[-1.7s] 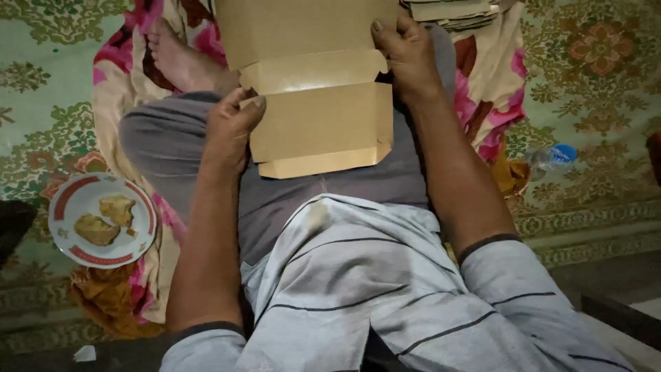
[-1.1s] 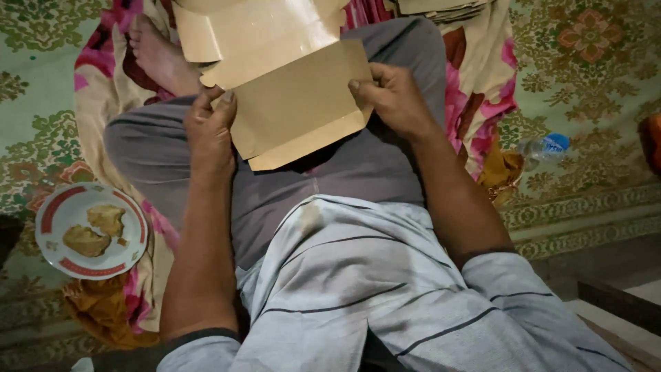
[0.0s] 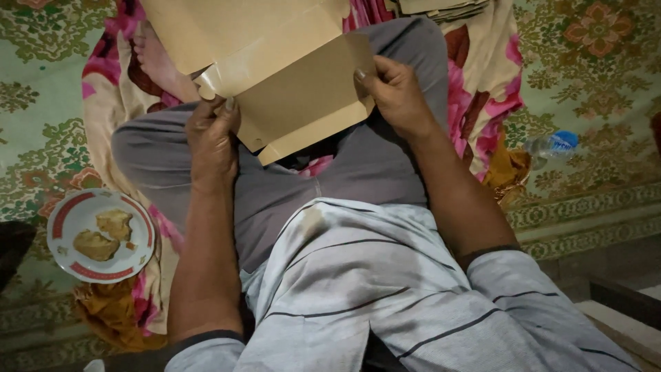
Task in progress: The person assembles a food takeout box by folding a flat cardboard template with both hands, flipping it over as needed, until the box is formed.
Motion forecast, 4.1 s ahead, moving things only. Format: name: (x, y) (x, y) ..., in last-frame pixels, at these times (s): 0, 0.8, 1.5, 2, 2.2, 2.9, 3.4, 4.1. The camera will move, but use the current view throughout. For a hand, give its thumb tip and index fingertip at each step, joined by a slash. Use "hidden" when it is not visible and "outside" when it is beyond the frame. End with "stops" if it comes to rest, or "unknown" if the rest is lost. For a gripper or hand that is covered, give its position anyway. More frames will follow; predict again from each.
brown cardboard takeout box template: (281, 64) (314, 43) (272, 93) (263, 100) (262, 110) (287, 101) (275, 101) (259, 100)
left hand: (236, 101)/(232, 85) (227, 94)/(235, 94) (283, 140)/(294, 163) (247, 143)/(259, 136) (224, 162)/(232, 161) (181, 181)/(232, 149) (281, 146)/(285, 121) (278, 181)/(271, 161)
right hand: (358, 72)/(348, 65) (360, 85)/(365, 56) (312, 141)/(316, 134) (337, 92)/(351, 60) (346, 89)/(358, 56) (348, 138)/(352, 98) (320, 141)/(318, 123) (337, 101)/(339, 73)

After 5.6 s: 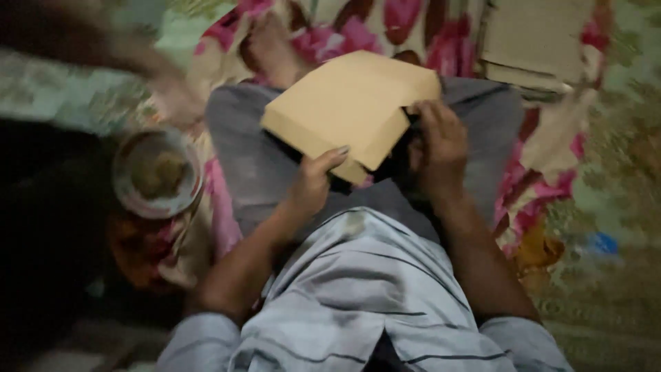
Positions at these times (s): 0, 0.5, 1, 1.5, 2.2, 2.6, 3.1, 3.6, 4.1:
brown cardboard takeout box template: (346, 105) (342, 102) (346, 103) (357, 97) (354, 97) (353, 100) (359, 94) (367, 87) (349, 87)
left hand: (338, 153)/(338, 136) (334, 149)/(333, 131) (329, 154)/(334, 137) (348, 161)/(349, 149) (344, 158)/(348, 154) (347, 151)/(353, 138) (346, 145)/(350, 143) (346, 129)/(349, 111) (312, 97)/(314, 95)
right hand: (419, 140)/(420, 106) (403, 134)/(385, 157) (378, 147)/(381, 151) (389, 141)/(390, 147) (384, 142)/(385, 144) (380, 149)/(382, 147) (381, 133)/(382, 137) (360, 127)/(358, 126) (358, 171)/(353, 169)

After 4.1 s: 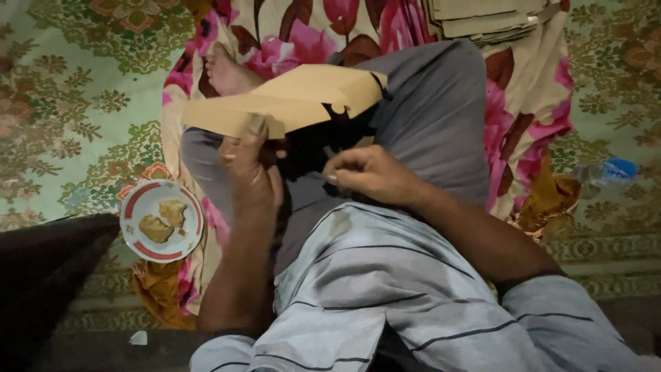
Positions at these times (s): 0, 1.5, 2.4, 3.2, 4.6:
brown cardboard takeout box template: (294, 98) (267, 115) (289, 121) (337, 113) (339, 106)
left hand: (261, 119)/(264, 115) (236, 142)/(237, 127) (252, 116)/(260, 103) (318, 173)/(324, 179) (316, 151)/(314, 151)
right hand: (331, 173)/(326, 173) (350, 152)/(362, 107) (333, 200)/(323, 191) (391, 177)/(384, 163) (343, 150)/(336, 148)

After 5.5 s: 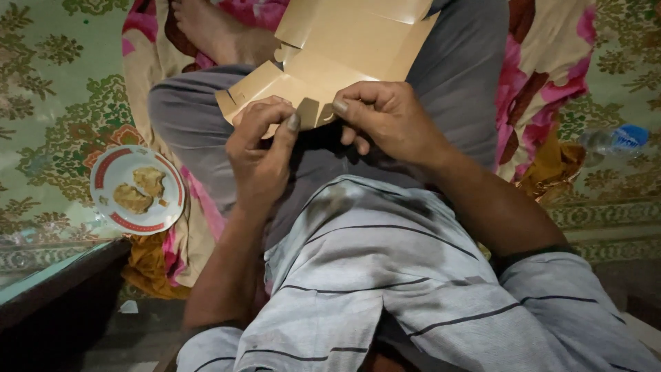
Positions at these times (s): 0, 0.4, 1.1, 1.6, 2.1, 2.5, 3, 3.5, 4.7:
brown cardboard takeout box template: (330, 64) (325, 65) (327, 73) (318, 71) (297, 90) (291, 91) (291, 88) (281, 62) (321, 57)
left hand: (297, 116)/(295, 118) (298, 110)/(296, 111) (328, 141)/(330, 147) (331, 138)/(333, 146) (284, 132)/(303, 135) (297, 132)/(284, 164) (273, 119)/(285, 113) (374, 133)/(349, 136) (363, 95)/(366, 134)
right hand: (338, 106)/(330, 107) (339, 113)/(327, 106) (421, 53)/(429, 38) (397, 66)/(388, 59) (352, 127)/(353, 119) (376, 126)/(362, 108) (359, 104)/(356, 111) (415, 121)/(424, 23) (383, 129)/(387, 117)

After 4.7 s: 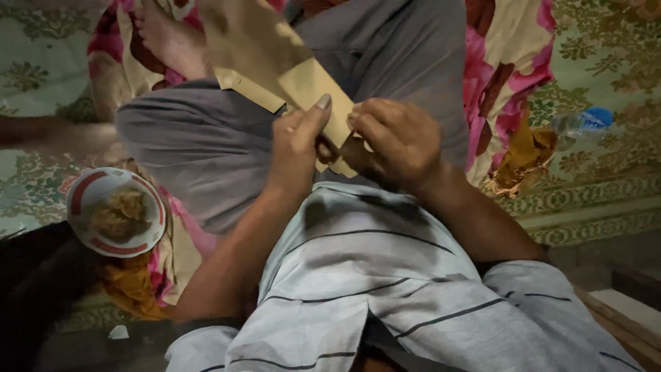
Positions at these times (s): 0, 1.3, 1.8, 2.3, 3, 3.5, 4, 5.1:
brown cardboard takeout box template: (281, 67) (278, 82) (286, 86) (276, 84) (256, 82) (271, 71) (246, 79) (242, 85)
left hand: (327, 102)/(336, 139) (310, 117)/(327, 124) (332, 130)/(341, 132) (342, 141)/(348, 140) (324, 122)/(328, 146) (276, 105)/(308, 113) (295, 105)/(302, 122) (300, 106)/(311, 127)
right hand: (350, 133)/(351, 122) (360, 166)/(336, 143) (359, 140)/(367, 137) (352, 125)/(360, 128) (349, 152)/(349, 136) (349, 148)/(346, 139) (355, 141)/(360, 139) (333, 152)/(333, 120)

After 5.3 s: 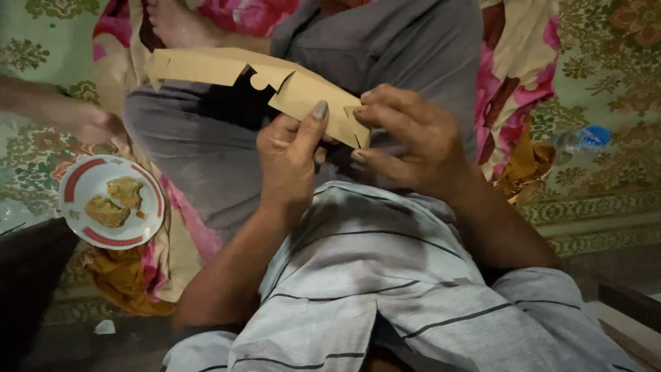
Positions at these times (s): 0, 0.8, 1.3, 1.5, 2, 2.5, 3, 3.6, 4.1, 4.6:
brown cardboard takeout box template: (274, 79) (291, 86) (293, 80) (291, 82) (297, 78) (296, 79) (296, 81) (293, 75) (301, 72) (304, 70)
left hand: (322, 105)/(328, 133) (345, 111)/(345, 142) (338, 128)/(336, 149) (339, 130)/(338, 155) (344, 125)/(347, 158) (344, 127)/(344, 151) (344, 130)/(340, 152) (335, 129)/(338, 153) (327, 131)/(329, 148) (331, 141)/(332, 147)
right hand: (355, 151)/(361, 114) (372, 142)/(377, 138) (370, 142)/(381, 147) (371, 144)/(381, 146) (369, 140)/(379, 144) (369, 139)/(378, 144) (368, 143)/(377, 144) (366, 138)/(373, 143) stops

